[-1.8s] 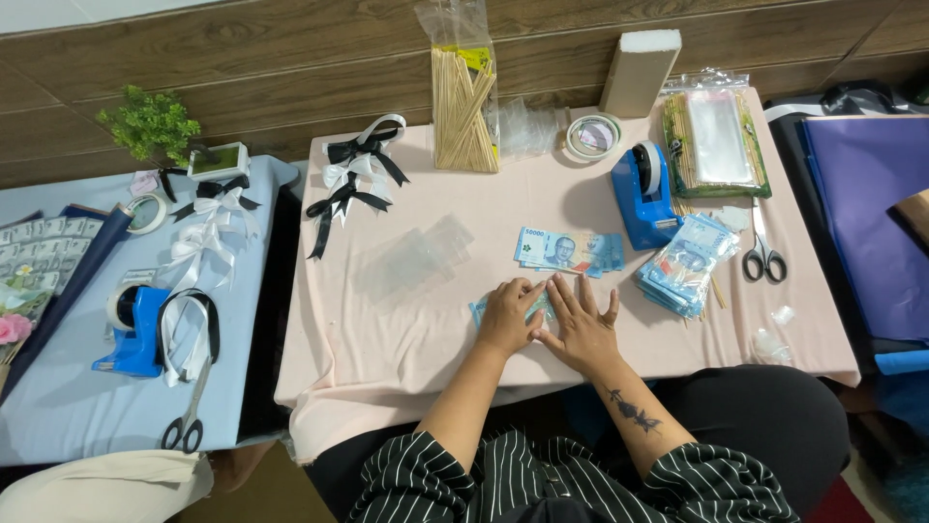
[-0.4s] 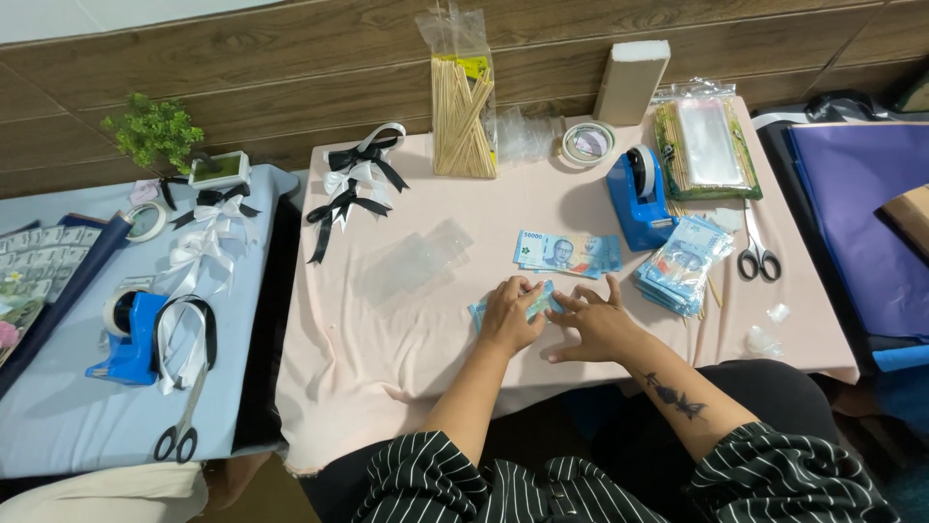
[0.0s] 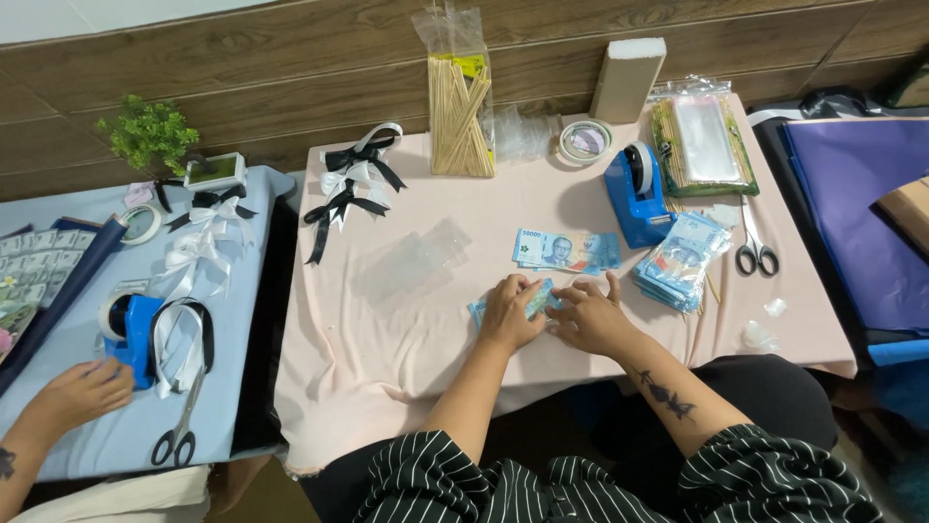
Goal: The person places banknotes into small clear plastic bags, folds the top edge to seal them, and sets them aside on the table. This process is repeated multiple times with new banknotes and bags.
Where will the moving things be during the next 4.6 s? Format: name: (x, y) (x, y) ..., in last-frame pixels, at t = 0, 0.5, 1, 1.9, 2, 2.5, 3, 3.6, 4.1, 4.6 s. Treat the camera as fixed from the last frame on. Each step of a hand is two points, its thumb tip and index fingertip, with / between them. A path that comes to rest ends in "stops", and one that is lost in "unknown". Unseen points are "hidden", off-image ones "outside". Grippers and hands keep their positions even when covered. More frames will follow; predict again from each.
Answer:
blue banknote in clear sleeve: (524, 305) (528, 305) (525, 312) (657, 225) (691, 204) (681, 249) stops
small clear plastic bag: hidden hidden hidden hidden (405, 264) (407, 265) (434, 276) (502, 302) (516, 310) (523, 304)
left hand: (539, 314)/(542, 283) (514, 309)/(527, 283) (488, 342)/(498, 325) (459, 288)/(461, 271) (433, 288)/(433, 273) (416, 286)/(415, 282) (459, 280)/(462, 284) (522, 312)/(509, 273) (524, 310)/(518, 280) (519, 309)/(516, 296)
right hand: (552, 333)/(551, 320) (553, 321)/(549, 304) (548, 334)/(547, 310) (660, 244)/(687, 223) (701, 238)/(713, 229) (676, 264)/(686, 258) (590, 264)/(592, 263) (539, 310)/(538, 300) (524, 319)/(522, 307) (544, 295)/(547, 291)

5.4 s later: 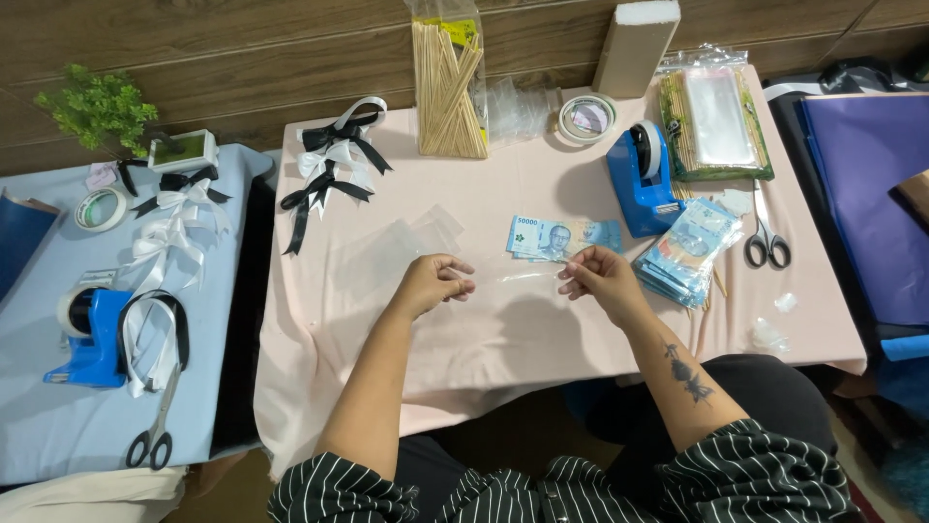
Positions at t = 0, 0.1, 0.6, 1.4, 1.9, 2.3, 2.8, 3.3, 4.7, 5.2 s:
small clear plastic bag: (515, 288) (508, 289) (506, 300) (486, 294) (486, 295) (485, 295) (488, 291) (490, 292) (524, 304) (519, 300)
blue 50000 banknote: (563, 238) (563, 238) (563, 238) (563, 241) (555, 266) (556, 266) (562, 258) (556, 258) (531, 302) (521, 300)
left hand: (474, 288)/(471, 273) (463, 294)/(461, 274) (507, 292)/(507, 283) (489, 285)/(488, 282) (486, 281)/(486, 275) (488, 284)/(487, 277) (482, 277)/(480, 271) (484, 276)/(482, 270) (502, 301)/(501, 293) (505, 299)/(505, 290)
right hand: (566, 267)/(570, 266) (556, 275)/(560, 273) (531, 294)/(536, 292) (585, 263)/(575, 258) (586, 263)/(595, 251) (579, 277)/(596, 245) (583, 268)/(584, 256) (577, 268)/(573, 255) (558, 299)/(550, 286) (552, 296)/(549, 285)

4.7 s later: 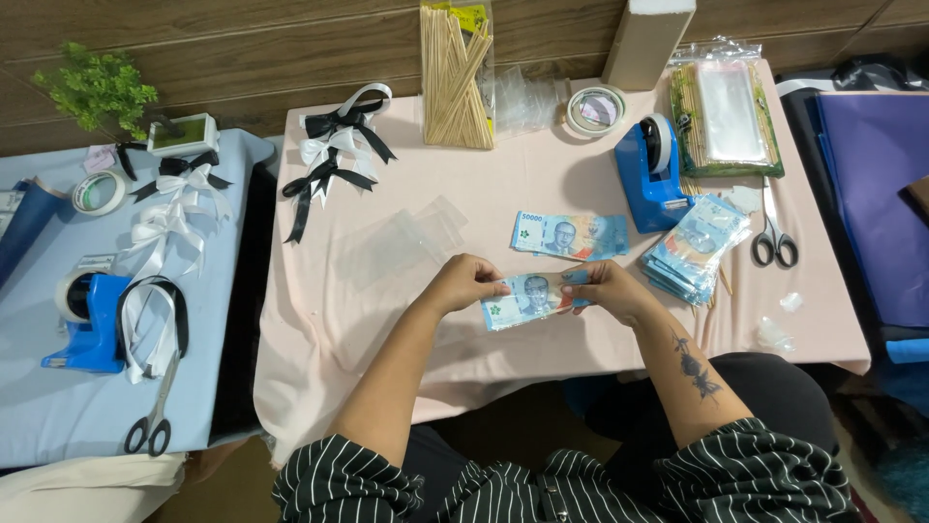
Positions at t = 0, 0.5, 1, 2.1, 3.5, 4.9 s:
small clear plastic bag: (528, 298) (524, 294) (521, 293) (542, 242) (525, 257) (501, 254)
blue 50000 banknote: (536, 296) (525, 294) (521, 293) (543, 242) (525, 257) (501, 253)
left hand: (506, 294)/(505, 287) (509, 293)/(509, 283) (510, 289)/(507, 282) (531, 281)/(522, 281) (533, 272)/(515, 266) (533, 270)/(511, 256)
right hand: (562, 294)/(554, 280) (556, 291)/(553, 280) (555, 290)/(555, 286) (573, 262)/(574, 257) (558, 274)/(556, 264) (562, 271)/(556, 268)

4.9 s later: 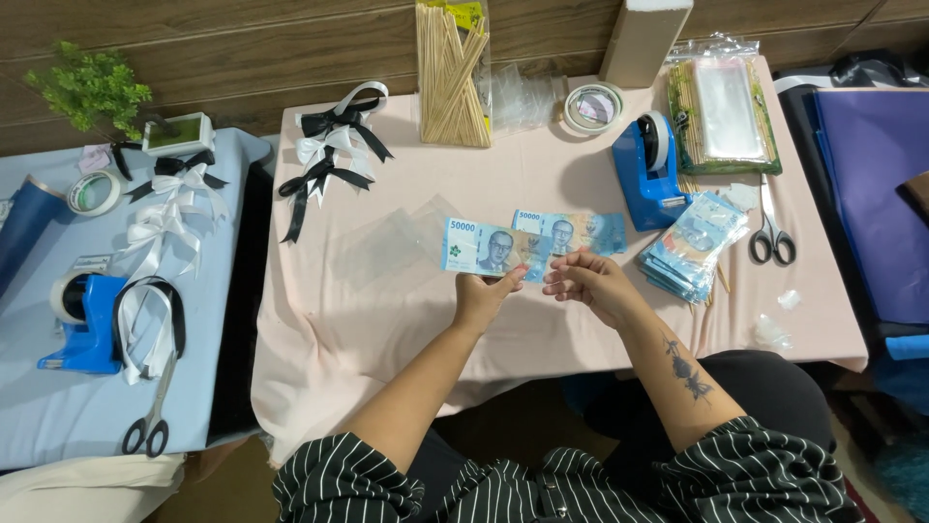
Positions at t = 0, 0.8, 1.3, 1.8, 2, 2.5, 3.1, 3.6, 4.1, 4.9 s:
small clear plastic bag: (498, 253) (504, 256) (530, 243) (529, 243) (528, 243) (530, 252) (523, 281) (529, 292) (523, 294) (508, 300)
blue 50000 banknote: (498, 251) (504, 255) (530, 243) (529, 243) (528, 243) (530, 252) (523, 281) (529, 292) (523, 294) (508, 300)
left hand: (530, 268)/(508, 254) (544, 280)/(528, 265) (510, 257)/(498, 248) (516, 259)/(502, 253) (513, 258)/(500, 251) (488, 244)/(482, 233) (473, 272)/(480, 268) (472, 314)/(485, 315) (481, 313)/(481, 313) (501, 304)/(505, 301)
right hand: (559, 269)/(553, 266) (548, 278)/(555, 276) (568, 266)/(578, 266) (578, 268)/(582, 261) (577, 267)/(582, 259) (585, 267)/(586, 256) (577, 302)/(567, 296) (591, 288)/(577, 286) (468, 347)/(487, 292) (506, 325)/(526, 274)

